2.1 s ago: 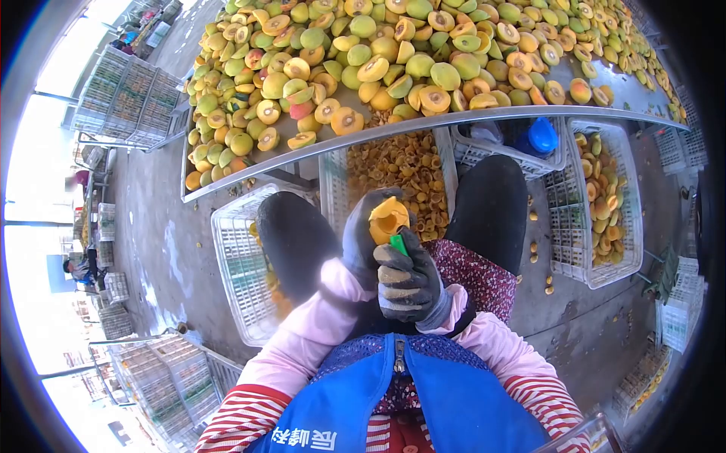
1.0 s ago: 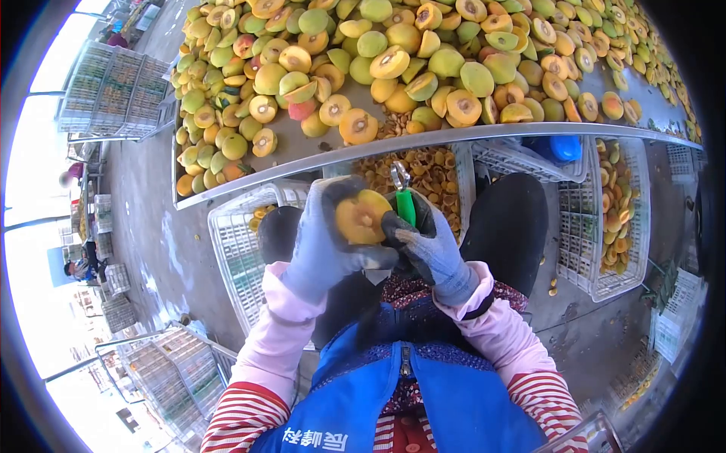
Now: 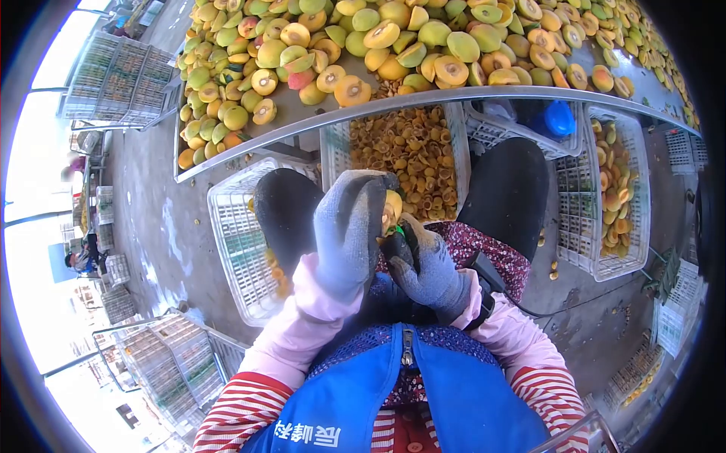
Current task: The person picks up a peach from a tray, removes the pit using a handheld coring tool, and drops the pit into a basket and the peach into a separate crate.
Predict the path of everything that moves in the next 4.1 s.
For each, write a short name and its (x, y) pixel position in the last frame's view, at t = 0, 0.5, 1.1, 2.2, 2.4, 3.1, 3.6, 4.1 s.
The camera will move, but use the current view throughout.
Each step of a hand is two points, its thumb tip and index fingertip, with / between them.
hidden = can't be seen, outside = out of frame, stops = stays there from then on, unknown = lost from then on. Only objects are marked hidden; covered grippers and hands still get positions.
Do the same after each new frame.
green-handled coring tool: (398, 230) (404, 226) (424, 201) (406, 165) (388, 189) (407, 214) (403, 222) (407, 215)
yellow peach half: (388, 212) (405, 202) (360, 207) hidden hidden hidden hidden hidden
orange-yellow peach half: (353, 92) (353, 92) (353, 92) (352, 149) (366, 182) (394, 193) (403, 194) (398, 186)
brown peach pit: hidden hidden hidden (352, 148) (366, 179) (397, 198) hidden hidden
left hand: (384, 195)/(386, 182) (405, 184)/(414, 178) (328, 182)/(352, 181) (355, 143)/(350, 123) (344, 159)/(360, 157) (384, 179)/(395, 166) (408, 177)/(412, 171) (407, 175)/(407, 161)
right hand: (390, 253)/(391, 226) (406, 231)/(391, 239) (431, 195)/(424, 222) (405, 174)/(397, 176) (382, 214)/(392, 190) (394, 236)/(401, 208) (396, 241)/(387, 219) (402, 233)/(396, 209)

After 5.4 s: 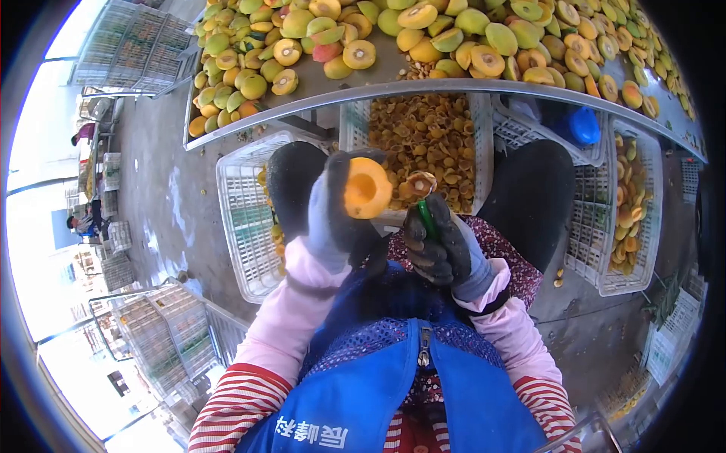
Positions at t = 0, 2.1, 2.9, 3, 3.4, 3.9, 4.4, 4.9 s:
green-handled coring tool: (425, 216) (424, 204) (432, 194) (432, 195) (431, 212) (453, 189) (429, 182) (436, 138)
yellow peach half: (360, 54) (410, 189) (423, 172) (421, 174) (427, 181) (383, 178) hidden hidden
yellow-green peach half: (338, 68) (338, 68) (338, 68) (338, 68) (338, 68) (338, 68) (338, 68) (388, 105)
left hand: (330, 161)/(370, 158) (425, 192)/(426, 157) (437, 155)/(442, 149) (434, 157)/(439, 153) (439, 163)/(445, 163) (351, 140)/(390, 151) (317, 89)/(306, 79) (380, 91)/(390, 85)
right hand: (442, 192)/(425, 227) (415, 223)/(421, 192) (442, 213)/(417, 208) (443, 214)/(419, 218) (445, 202)/(427, 227) (463, 177)/(451, 198) (438, 165)/(417, 188) (446, 152)/(430, 157)

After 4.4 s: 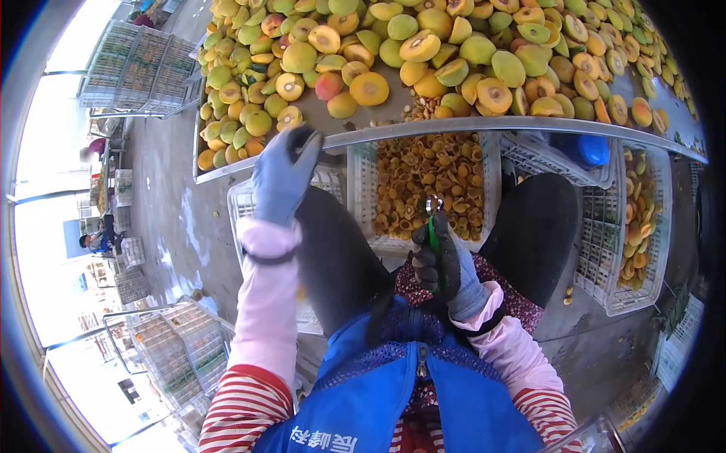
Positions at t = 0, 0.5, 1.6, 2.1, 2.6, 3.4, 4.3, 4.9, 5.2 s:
green-handled coring tool: (433, 232) (440, 193) (435, 263) (439, 250) (464, 203) (438, 255) (448, 259) (451, 219) (464, 196)
yellow-green peach half: (343, 105) (392, 159) (428, 234) hidden hidden hidden hidden hidden hidden
orange-yellow peach half: (369, 88) (369, 88) (369, 88) (369, 88) (410, 110) (449, 242) (359, 233) hidden hidden
yellow peach half: (355, 72) (355, 72) (355, 72) (355, 72) (355, 72) (355, 72) (355, 72) (360, 56) (402, 147)
left hand: (319, 142)/(307, 130) (381, 153)/(393, 137) (426, 210)/(445, 212) (267, 190)/(254, 181) (420, 116)/(411, 94) (437, 222)/(445, 208) (354, 226)/(340, 201) (371, 86)/(358, 61) (415, 143)/(408, 126)
right hand: (442, 215)/(422, 238) (449, 209)/(433, 213) (443, 247)/(437, 282) (448, 236)/(432, 261) (468, 205)/(445, 218) (425, 281)/(422, 255) (462, 242)/(458, 270) (460, 212)/(439, 226) (464, 216)/(446, 216)

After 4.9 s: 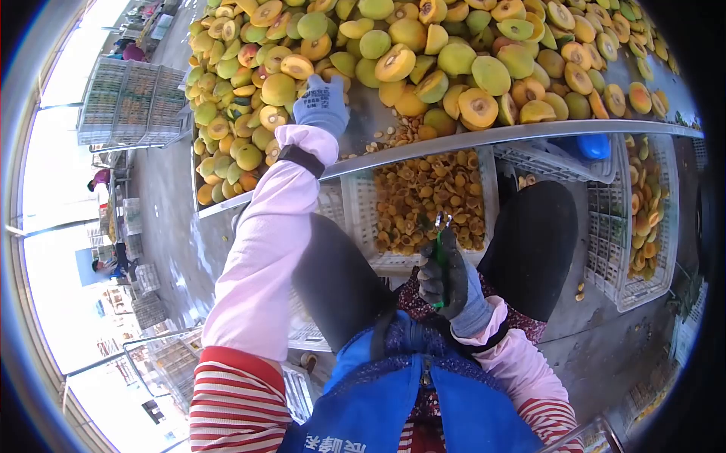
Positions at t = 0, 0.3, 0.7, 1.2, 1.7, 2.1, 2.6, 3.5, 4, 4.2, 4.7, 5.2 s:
green-handled coring tool: (440, 246) (446, 228) (423, 277) (430, 285) (449, 270) (420, 290) (428, 288) (420, 291) (421, 295) (424, 294) (430, 289) (425, 291)
yellow peach half: (335, 82) (381, 182) (408, 265) (422, 277) (411, 290) (405, 286) (415, 288) (411, 284) (411, 287) (411, 286) (422, 284) (418, 284)
left hand: (349, 112)/(333, 87) (392, 178)/(384, 159) (396, 239)/(422, 241) (409, 255)/(429, 252) (418, 283)/(427, 258) (397, 263)/(419, 268) (415, 265)/(428, 262) (402, 257)/(422, 262) (408, 265)/(423, 264) (404, 267)/(420, 267) (418, 262)/(434, 265) (412, 258)/(427, 265)
right hand: (449, 237)/(428, 253) (446, 251)/(430, 249) (414, 299)/(425, 272) (416, 310)/(415, 275) (425, 291)/(435, 270) (416, 310)/(426, 280) (422, 308)/(420, 282) (408, 313)/(408, 286) (414, 317)/(419, 284) (415, 314)/(421, 286) (422, 311)/(421, 282) (415, 311)/(409, 286)

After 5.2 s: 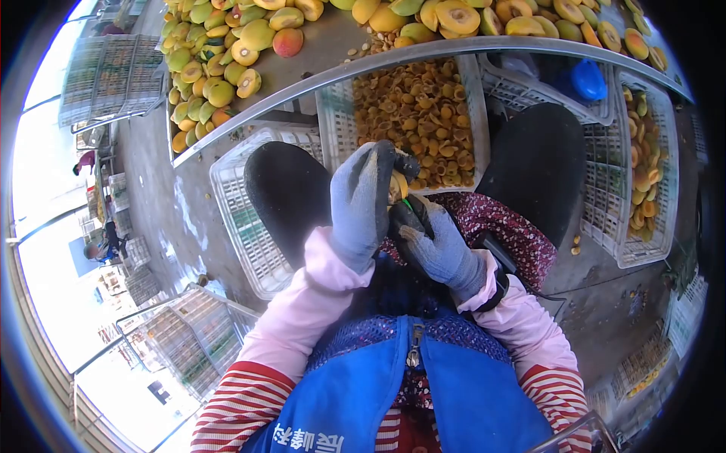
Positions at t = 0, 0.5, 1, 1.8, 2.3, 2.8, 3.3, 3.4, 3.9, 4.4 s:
green-handled coring tool: (406, 204) (405, 220) (413, 207) (404, 213) (399, 205) (394, 203) (400, 198) (400, 201) (399, 213) (392, 220)
yellow peach half: (396, 187) (389, 206) (400, 185) (393, 193) (398, 184) (390, 187) (397, 185) (397, 188) (388, 185) (388, 193)
left hand: (385, 149)/(406, 165) (392, 152)/(412, 182) (380, 139)/(408, 151) (383, 165)/(397, 153) (384, 157)/(402, 162) (390, 155)/(406, 165) (397, 152)/(412, 170) (397, 155)/(409, 167) (375, 144)/(411, 169) (398, 179)/(411, 181)
right hand: (395, 227)/(388, 199) (390, 246)/(394, 205) (396, 231)/(395, 195) (391, 241)/(387, 206) (398, 232)/(378, 213) (402, 214)/(383, 215) (401, 203)/(388, 223) (403, 199)/(392, 232) (409, 198)/(404, 235) (402, 200)/(413, 246)

